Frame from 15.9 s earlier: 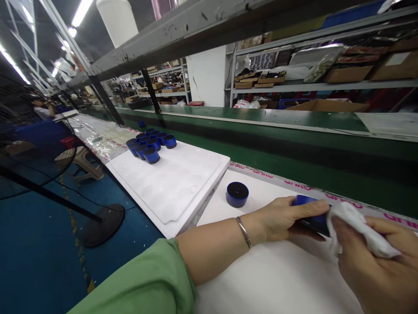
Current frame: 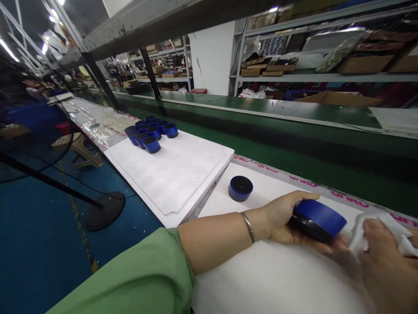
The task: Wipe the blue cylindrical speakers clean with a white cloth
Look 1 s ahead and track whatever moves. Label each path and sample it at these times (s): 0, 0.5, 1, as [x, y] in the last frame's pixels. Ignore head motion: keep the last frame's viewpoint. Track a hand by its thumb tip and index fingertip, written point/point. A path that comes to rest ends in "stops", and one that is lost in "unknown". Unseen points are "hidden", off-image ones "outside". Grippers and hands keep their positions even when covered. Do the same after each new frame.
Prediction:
blue cylindrical speaker: [318, 221] [320, 222] [323, 214]
left hand: [313, 197]/[342, 227] [349, 211]/[342, 218] [338, 196]/[327, 209]

